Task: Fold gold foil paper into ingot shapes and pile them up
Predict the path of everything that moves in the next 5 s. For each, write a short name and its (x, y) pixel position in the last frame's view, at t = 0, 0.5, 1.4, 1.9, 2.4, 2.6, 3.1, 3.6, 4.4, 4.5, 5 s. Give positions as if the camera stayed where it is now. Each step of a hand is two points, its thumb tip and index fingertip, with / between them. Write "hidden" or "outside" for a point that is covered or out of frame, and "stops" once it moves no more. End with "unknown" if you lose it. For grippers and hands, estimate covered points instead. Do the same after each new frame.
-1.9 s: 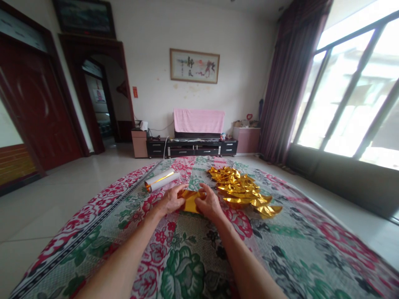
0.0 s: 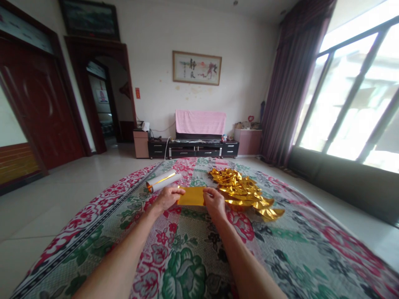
left hand: (180, 196)/(185, 193) (178, 202)/(183, 203) (183, 206)/(185, 210) (184, 200)/(184, 205) (185, 197)/(187, 191) (186, 197)/(186, 192) (184, 197)/(185, 199) stops
right hand: (205, 194)/(204, 191) (203, 201)/(199, 198) (197, 211)/(195, 209) (199, 200)/(197, 202) (202, 197)/(201, 193) (202, 198)/(201, 195) (202, 199)/(201, 197) stops

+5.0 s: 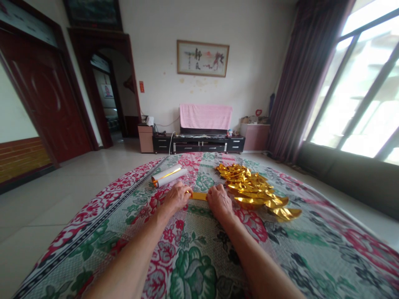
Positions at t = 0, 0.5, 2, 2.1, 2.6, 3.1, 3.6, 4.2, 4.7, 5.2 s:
left hand: (189, 193)/(192, 195) (187, 193)/(192, 197) (191, 194)/(192, 200) (194, 193)/(192, 197) (198, 194)/(193, 194) (188, 195)/(192, 194) (191, 194)/(191, 194) (188, 194)/(191, 191) stops

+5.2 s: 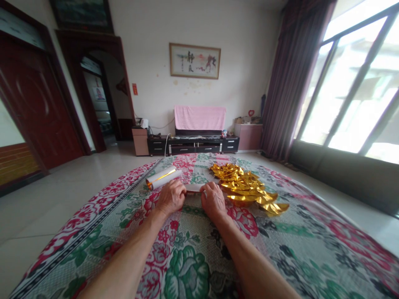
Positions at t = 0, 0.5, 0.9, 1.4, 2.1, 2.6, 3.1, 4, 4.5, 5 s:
gold foil sheet: (193, 189) (193, 190) (192, 190) (190, 191) (191, 185) (189, 183) (194, 197) stops
left hand: (181, 193)/(185, 194) (185, 193)/(188, 194) (185, 192)/(188, 194) (177, 197)/(182, 196) (187, 183)/(187, 182) (187, 183)/(188, 180) (192, 188)/(196, 182) (198, 187)/(199, 181) stops
right hand: (204, 193)/(201, 192) (203, 194)/(199, 188) (199, 197)/(195, 193) (200, 200)/(196, 199) (197, 194)/(194, 194) (193, 191)/(191, 191) (197, 186)/(199, 194) (197, 186)/(195, 185) (195, 183)/(196, 186) (196, 182)/(195, 186)

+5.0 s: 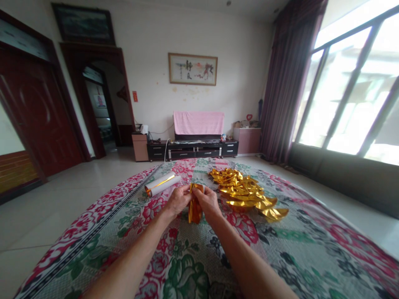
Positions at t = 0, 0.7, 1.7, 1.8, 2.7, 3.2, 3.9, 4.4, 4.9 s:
gold foil sheet: (195, 204) (196, 204) (197, 205) (198, 204) (199, 202) (200, 202) (202, 199) stops
left hand: (198, 194)/(200, 188) (198, 195)/(200, 188) (197, 194)/(201, 190) (198, 195)/(201, 190) (199, 197)/(199, 198) (199, 197)/(199, 199) (201, 203)/(202, 207) stops
right hand: (194, 188)/(194, 192) (195, 188)/(194, 191) (195, 187)/(195, 191) (196, 187)/(197, 191) (198, 185)/(199, 188) (198, 185)/(200, 188) (201, 183)/(204, 186) stops

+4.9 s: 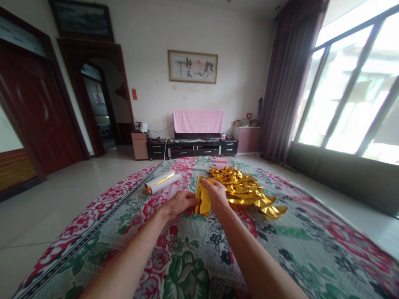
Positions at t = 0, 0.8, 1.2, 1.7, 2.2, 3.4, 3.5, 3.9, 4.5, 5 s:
gold foil sheet: (203, 197) (205, 194) (206, 194) (205, 194) (202, 196) (197, 199) stops
left hand: (202, 201)/(200, 206) (203, 199)/(205, 195) (206, 201)/(207, 200) (203, 202)/(205, 196) (200, 203)/(202, 201) (193, 199)/(197, 196) (195, 195)/(197, 194) (198, 193)/(196, 197) stops

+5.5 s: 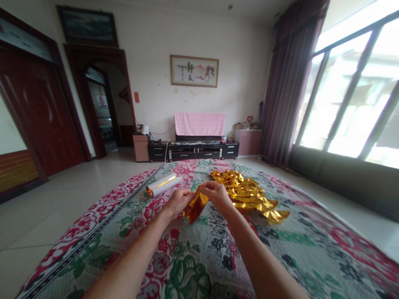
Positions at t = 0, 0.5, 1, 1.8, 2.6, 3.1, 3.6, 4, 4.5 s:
left hand: (199, 193)/(199, 198) (199, 192)/(197, 199) (199, 197)/(198, 206) (199, 197)/(197, 205) (196, 191)/(198, 196) (197, 192)/(196, 199) (197, 190)/(196, 196) stops

